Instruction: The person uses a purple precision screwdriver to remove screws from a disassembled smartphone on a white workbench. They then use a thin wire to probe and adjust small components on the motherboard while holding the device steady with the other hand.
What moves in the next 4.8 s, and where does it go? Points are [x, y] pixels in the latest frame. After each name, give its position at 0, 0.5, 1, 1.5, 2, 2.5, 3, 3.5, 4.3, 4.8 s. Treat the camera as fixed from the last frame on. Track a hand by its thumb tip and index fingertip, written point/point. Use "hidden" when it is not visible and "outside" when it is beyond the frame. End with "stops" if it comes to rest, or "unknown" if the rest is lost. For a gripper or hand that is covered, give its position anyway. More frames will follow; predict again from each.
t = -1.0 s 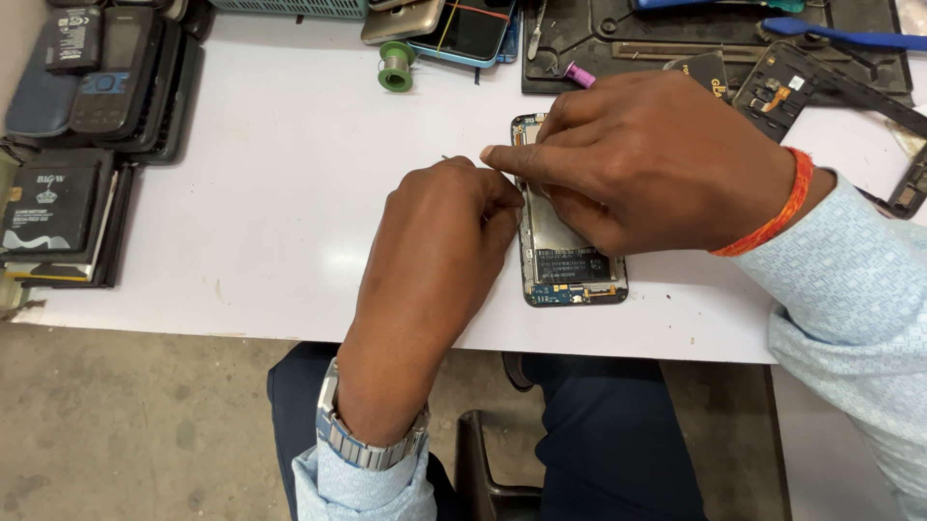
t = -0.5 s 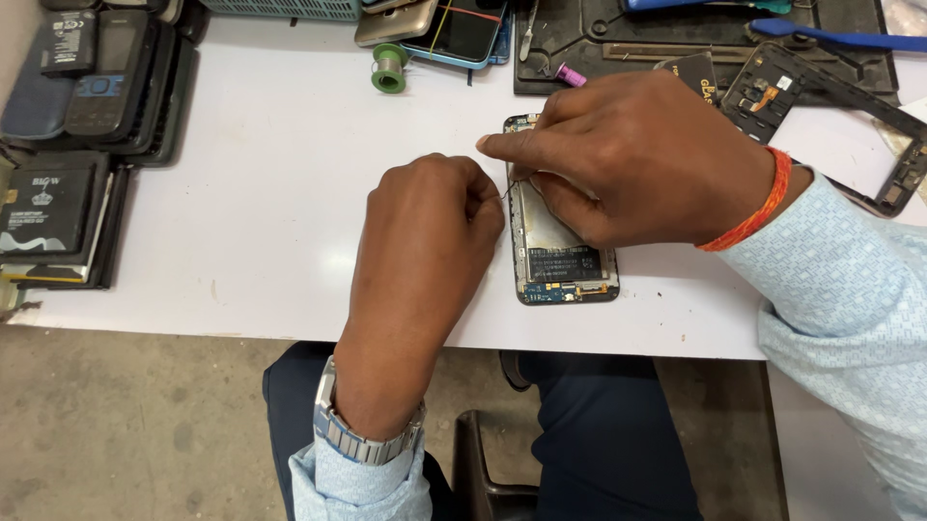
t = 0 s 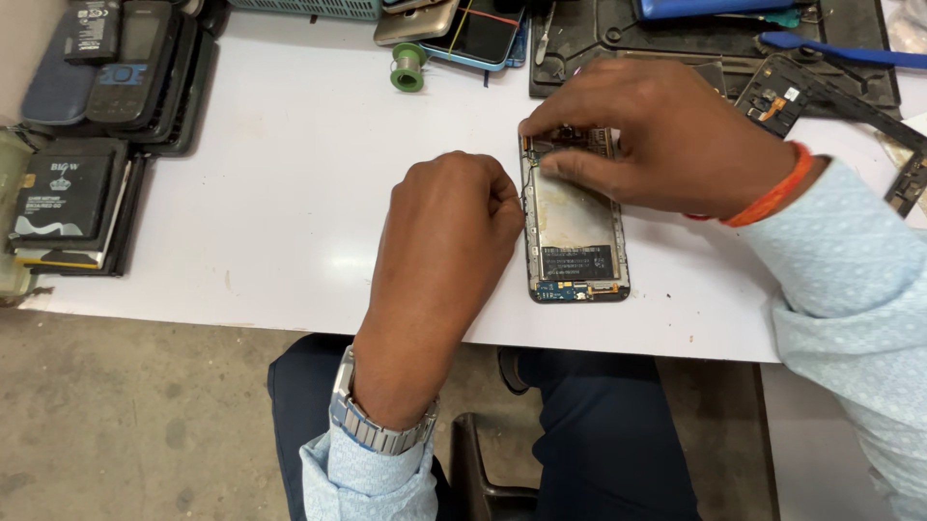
disassembled smartphone: [574, 211] [578, 219] [587, 226] [587, 227] [588, 228] [590, 229] [589, 227] [591, 227] [589, 228] [595, 234]
left hand: [504, 202]/[504, 205] [511, 193]/[510, 191] [524, 205]/[522, 210] [530, 228]/[529, 245] [528, 231]/[525, 248] [535, 227]/[529, 244] [531, 224]/[523, 241] [532, 225]/[521, 236] [539, 220]/[528, 235] [537, 216]/[536, 225]
right hand: [550, 170]/[531, 125] [583, 234]/[572, 125] [630, 168]/[600, 123] [608, 170]/[599, 134] [613, 169]/[597, 130] [614, 179]/[592, 154] [612, 178]/[588, 151] [615, 183]/[591, 160] [606, 180]/[579, 140] [627, 193]/[572, 169]

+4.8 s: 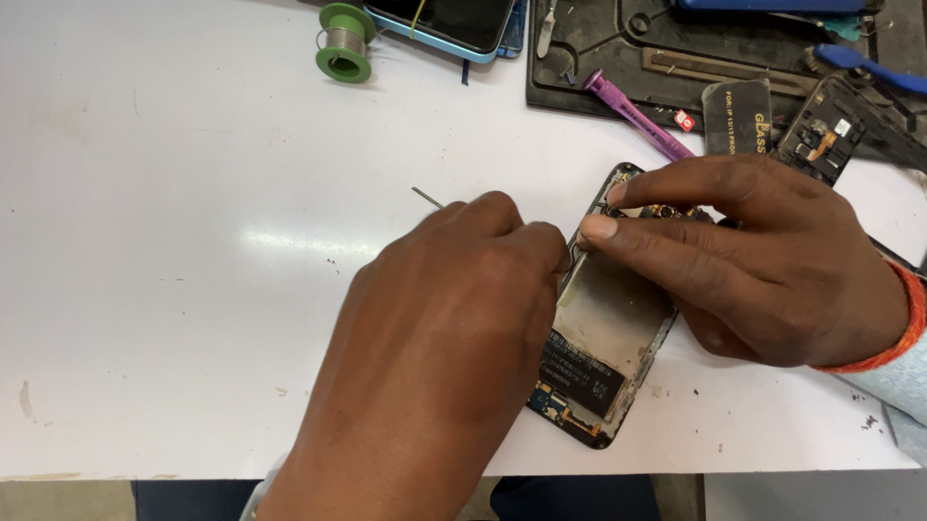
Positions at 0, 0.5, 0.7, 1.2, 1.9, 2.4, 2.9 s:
left hand: [538, 282]/[534, 291] [533, 286]/[522, 302] [536, 294]/[521, 303] [538, 291]/[527, 300] [504, 304]/[524, 299] [512, 298]/[523, 293] [507, 307]/[523, 294]
right hand: [649, 246]/[590, 221] [631, 259]/[588, 239] [639, 272]/[592, 256] [627, 266]/[594, 251] [637, 278]/[583, 255] stops

